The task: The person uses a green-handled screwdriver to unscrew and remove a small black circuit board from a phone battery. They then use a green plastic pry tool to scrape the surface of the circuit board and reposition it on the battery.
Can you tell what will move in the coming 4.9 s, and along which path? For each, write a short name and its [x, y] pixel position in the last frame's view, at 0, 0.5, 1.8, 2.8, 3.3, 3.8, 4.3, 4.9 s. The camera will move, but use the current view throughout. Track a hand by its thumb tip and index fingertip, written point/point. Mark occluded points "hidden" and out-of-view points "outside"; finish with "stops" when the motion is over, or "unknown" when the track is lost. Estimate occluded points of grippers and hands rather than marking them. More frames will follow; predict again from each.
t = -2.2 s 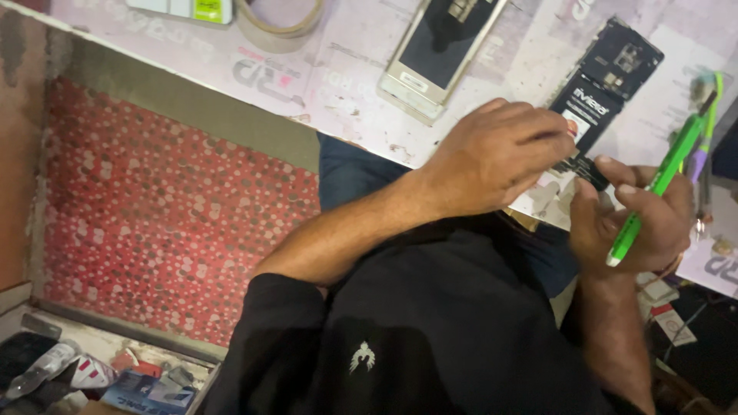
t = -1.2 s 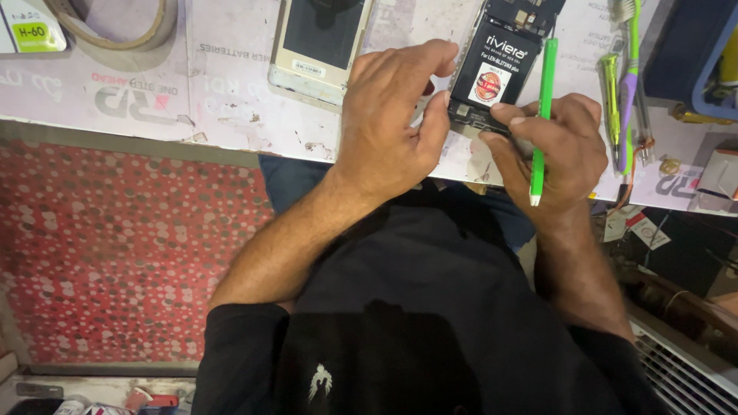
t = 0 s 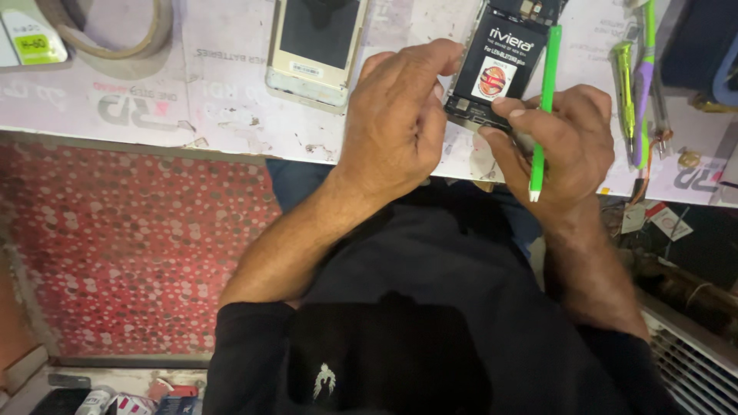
green utility knife: [545, 110] [551, 96] [553, 99] [548, 105] [545, 111] [549, 112] [586, 96] [586, 97]
small black circuit board: [476, 114] [492, 105] [496, 106] [486, 111] [478, 114] [478, 113] [498, 108] [500, 110]
left hand: [427, 95]/[455, 44] [458, 88]/[468, 37] [492, 150]/[481, 132] [467, 120]/[469, 90] [399, 77]/[387, 28] [400, 81]/[379, 24] [405, 83]/[385, 26] [434, 142]/[437, 121]
right hand: [480, 124]/[519, 112] [494, 119]/[521, 106] [504, 109]/[526, 105] [490, 125]/[519, 111] [481, 124]/[520, 115] [487, 129]/[526, 118] [506, 128]/[566, 102] [508, 132]/[563, 104]

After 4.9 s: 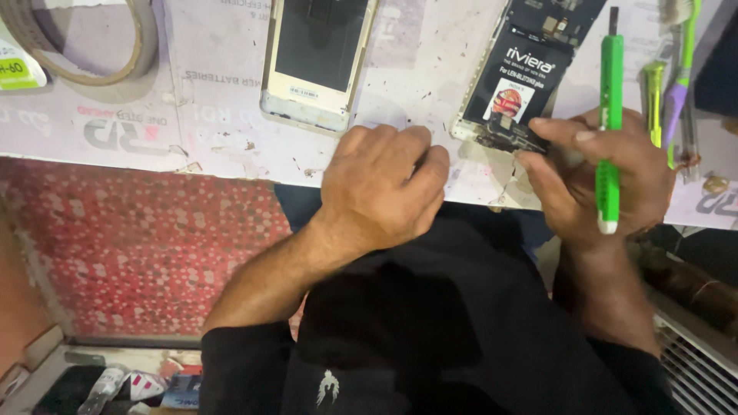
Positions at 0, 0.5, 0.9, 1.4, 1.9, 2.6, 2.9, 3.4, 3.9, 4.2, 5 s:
green utility knife: [610, 127] [648, 118] [655, 107] [651, 129] [678, 91] [669, 81] [665, 82] [587, 142] [569, 139] [566, 144] [597, 135]
small black circuit board: [514, 134] [586, 168] [681, 138] [673, 152] [656, 113] [660, 135] [659, 139] [502, 147] [491, 140] [489, 139] [509, 137]
left hand: [441, 169]/[445, 149] [447, 161]/[456, 133] [449, 161]/[458, 136] [449, 165]/[453, 141] [444, 164]/[446, 143] [445, 159]/[446, 134] [437, 154]/[447, 134] [440, 158]/[449, 131] [442, 159]/[448, 131] [440, 158]/[445, 135] [444, 156]/[438, 140]
right hand: [522, 155]/[584, 135] [597, 183]/[654, 135] [715, 168]/[663, 152] [701, 186]/[665, 167] [662, 145]/[691, 108] [659, 162]/[680, 112] [654, 165]/[678, 112] [504, 167]/[552, 157] [489, 154]/[536, 148] [490, 151]/[533, 148] [517, 149]/[565, 135]

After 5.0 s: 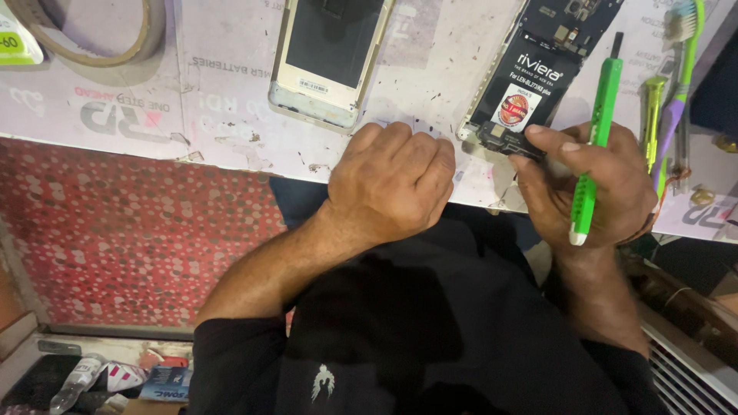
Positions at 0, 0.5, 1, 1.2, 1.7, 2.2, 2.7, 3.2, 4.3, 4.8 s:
green utility knife: [596, 145] [604, 144] [609, 143] [613, 140] [630, 135] [664, 119] [637, 138] [597, 190] [612, 176] [607, 186]
small black circuit board: [511, 142] [517, 139] [519, 139] [523, 136] [538, 130] [584, 117] [537, 149] [479, 181] stops
left hand: [447, 158]/[443, 142] [454, 155]/[455, 135] [459, 149]/[464, 125] [449, 152]/[461, 130] [446, 157]/[470, 136] [253, 320]/[263, 62] [421, 196]/[411, 142] [450, 182]/[467, 159] [451, 194]/[453, 159] [451, 187]/[452, 154]
right hand: [517, 154]/[566, 144] [521, 152]/[574, 145] [526, 154]/[579, 144] [530, 151]/[583, 140] [541, 148]/[613, 135] [593, 136]/[666, 110] [548, 176]/[628, 131] [487, 188]/[553, 206] [513, 188]/[596, 186] [510, 196]/[590, 197]

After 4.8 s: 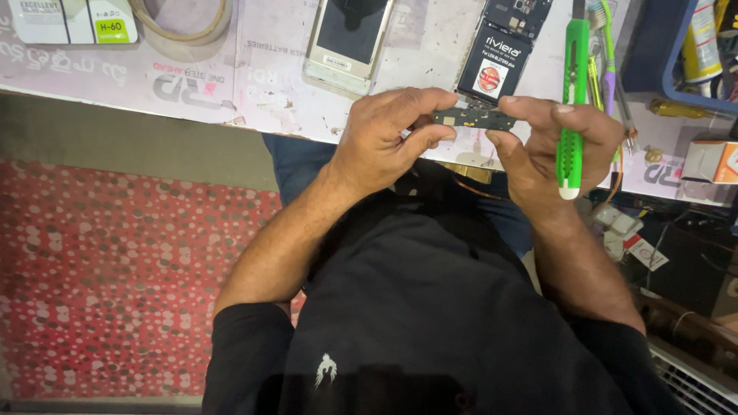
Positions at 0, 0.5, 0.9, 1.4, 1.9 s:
green utility knife: [573, 101] [570, 102] [570, 102] [552, 95] [572, 79]
small black circuit board: [473, 119] [473, 116] [473, 115] [474, 110] [367, 33]
left hand: [452, 132]/[450, 96] [452, 129]/[452, 95] [454, 127]/[454, 92] [457, 125]/[457, 92] [337, 38]/[341, 22]
right hand: [500, 135]/[562, 108] [500, 134]/[559, 109] [499, 134]/[557, 110] [493, 120]/[538, 102] [514, 101]/[561, 78]

